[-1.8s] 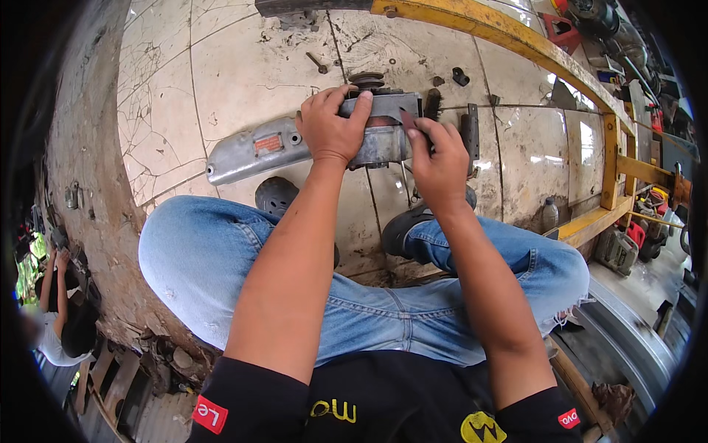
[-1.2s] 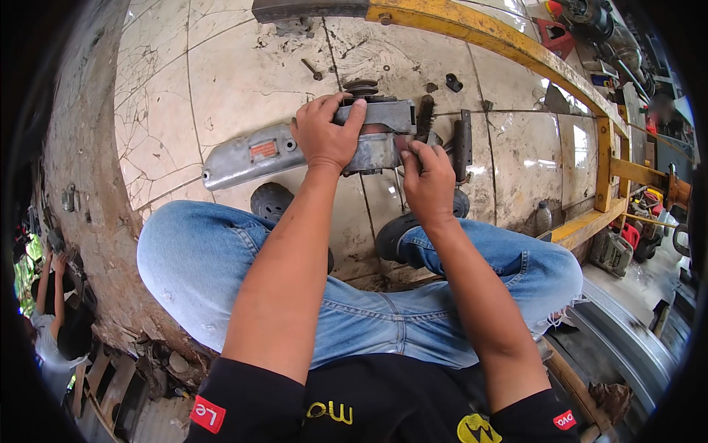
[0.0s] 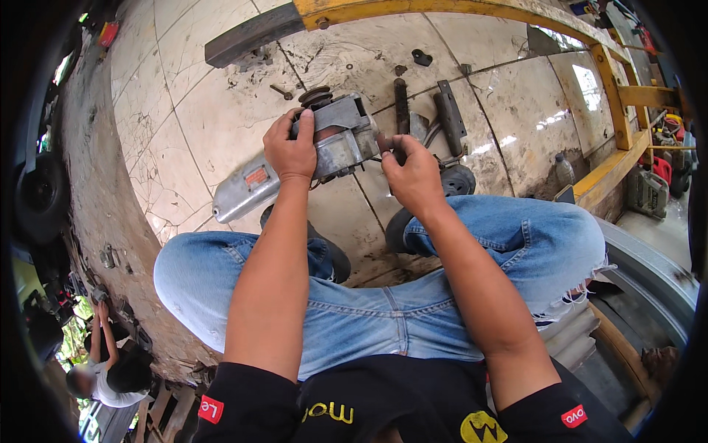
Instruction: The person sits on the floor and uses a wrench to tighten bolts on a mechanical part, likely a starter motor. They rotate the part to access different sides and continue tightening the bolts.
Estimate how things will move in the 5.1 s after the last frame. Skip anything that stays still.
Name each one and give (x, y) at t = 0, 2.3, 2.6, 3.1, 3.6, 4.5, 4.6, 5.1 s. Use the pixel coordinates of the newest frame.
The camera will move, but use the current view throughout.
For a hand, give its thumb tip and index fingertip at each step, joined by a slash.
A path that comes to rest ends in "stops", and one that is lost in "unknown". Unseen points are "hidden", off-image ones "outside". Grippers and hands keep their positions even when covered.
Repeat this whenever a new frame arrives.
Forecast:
folded reddish-brown sandpaper: (386, 144) (375, 159) (374, 163) (373, 150) (377, 147) (377, 139) (389, 134) (378, 156)
right hand: (386, 155)/(388, 146) (373, 192)/(362, 144) (374, 194)/(363, 148) (370, 187)/(363, 142) (371, 186)/(368, 142) (380, 179)/(387, 132) (388, 173)/(397, 125) (374, 195)/(376, 150)

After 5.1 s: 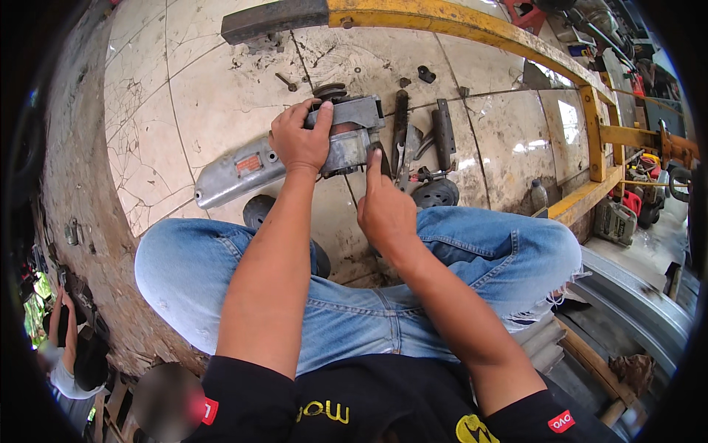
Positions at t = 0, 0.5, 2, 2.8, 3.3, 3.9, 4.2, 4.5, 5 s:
folded reddish-brown sandpaper: (381, 158) (380, 153) (381, 136) (391, 159) (389, 144) (388, 145) (389, 156) (393, 163) (387, 146)
right hand: (371, 196)/(380, 153) (378, 197)/(389, 151) (395, 169)/(365, 134) (400, 186)/(373, 149) (399, 179)/(372, 140) (398, 178)/(370, 139) (399, 184)/(370, 147) (403, 193)/(372, 154) (399, 184)/(371, 143)

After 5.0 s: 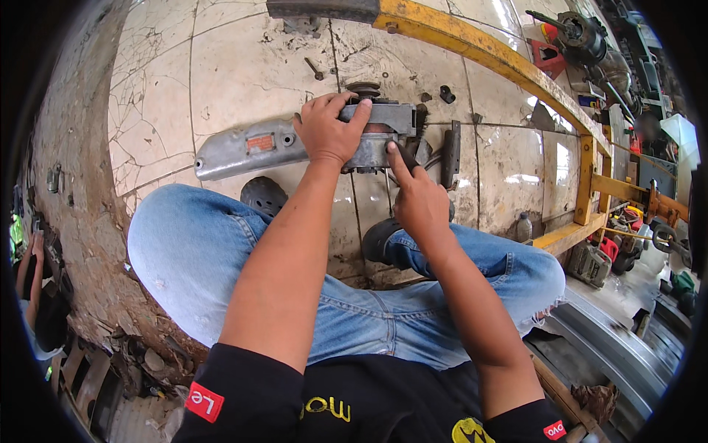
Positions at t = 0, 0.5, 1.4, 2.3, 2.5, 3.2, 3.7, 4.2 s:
folded reddish-brown sandpaper: (405, 155) (405, 169) (401, 146) (403, 148) (407, 160) (405, 158) (402, 171) (399, 156)
right hand: (407, 194)/(392, 149) (405, 198)/(392, 154) (399, 189)/(392, 140) (407, 179)/(396, 139) (408, 190)/(394, 150) (400, 193)/(398, 146) (395, 203)/(398, 153) (385, 195)/(399, 146)

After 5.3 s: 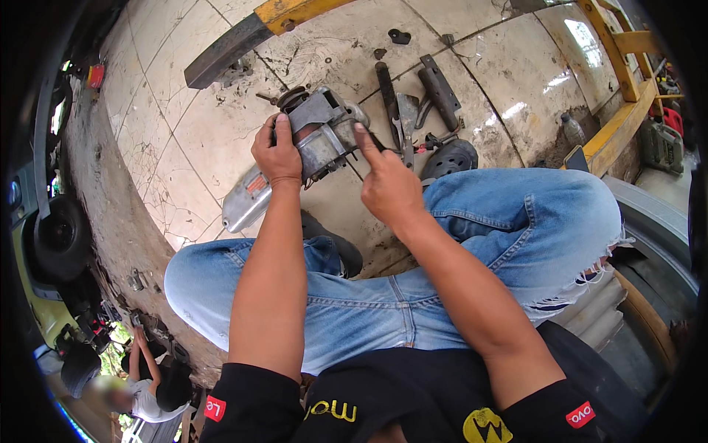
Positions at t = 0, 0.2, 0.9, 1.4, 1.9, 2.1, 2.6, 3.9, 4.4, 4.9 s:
grey metal alternator with pulley: (317, 133) (316, 132) (314, 133) (316, 132) (319, 132) (318, 133) (323, 126) (330, 121) (324, 129) (323, 137)
folded reddish-brown sandpaper: (374, 141) (355, 154) (352, 148) (347, 134) (356, 137) (366, 144) (372, 129) (390, 117) (404, 87) (364, 91)
left hand: (280, 116)/(281, 115) (278, 117)/(279, 116) (278, 118)/(280, 117) (285, 116)/(284, 116) (290, 116)/(287, 116) (292, 115)/(288, 114) (299, 110)/(293, 111) (309, 103)/(295, 104) (303, 118)/(286, 128) (295, 134)/(281, 127)
right hand: (374, 176)/(354, 129) (363, 188)/(338, 146) (365, 176)/(335, 140) (362, 161)/(325, 131) (368, 168)/(331, 136) (374, 175)/(338, 140) (378, 172)/(346, 130) (390, 148)/(371, 111) (393, 114)/(393, 111) (367, 109)/(366, 108)

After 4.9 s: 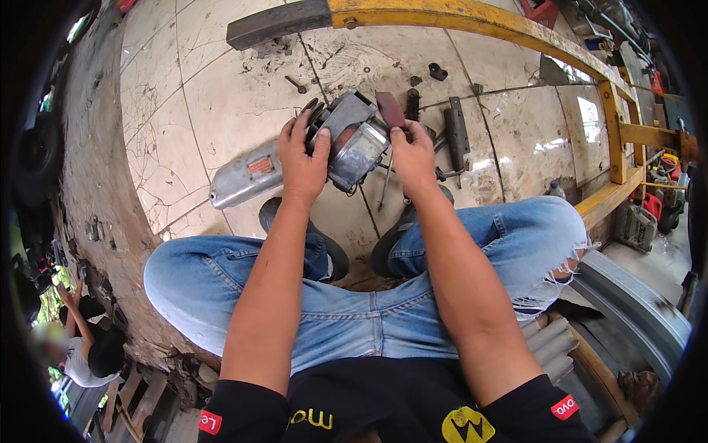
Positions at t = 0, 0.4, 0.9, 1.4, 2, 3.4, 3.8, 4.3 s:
folded reddish-brown sandpaper: (391, 111) (370, 117) (425, 148) (439, 158) hidden hidden hidden hidden
thin metal-handled brush: (386, 183) (386, 183) (386, 183) (385, 187) (413, 96) (420, 104) (418, 85) (398, 87)
left hand: (325, 130)/(309, 118) (326, 127)/(317, 112) (328, 125)/(318, 112) (330, 139)/(313, 126) (339, 136)/(316, 120) (332, 133)/(311, 120) (330, 137)/(309, 122) (327, 136)/(307, 121)
right hand: (396, 128)/(393, 127) (389, 138)/(389, 125) (415, 160)/(424, 150) (383, 186)/(390, 189) (406, 98)/(406, 103) (388, 108)/(389, 108) (378, 97)/(381, 100) (367, 98)/(365, 98)

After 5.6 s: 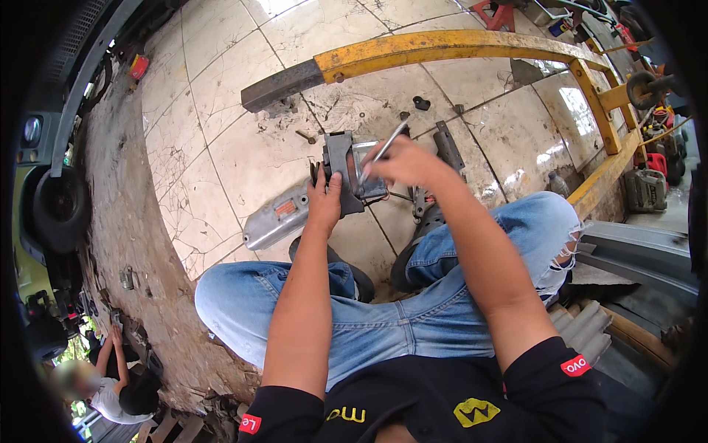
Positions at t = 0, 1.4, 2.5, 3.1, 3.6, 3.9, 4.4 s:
thin metal-handled brush: (384, 150) (400, 147) (431, 137) (392, 142) (437, 131) (431, 152) (402, 198)
right hand: (371, 165)/(370, 165) (394, 150)/(393, 150) (408, 139)/(407, 138) (386, 141)/(385, 140) (414, 135)/(412, 143) (414, 163)/(425, 170) (416, 191)/(429, 181)

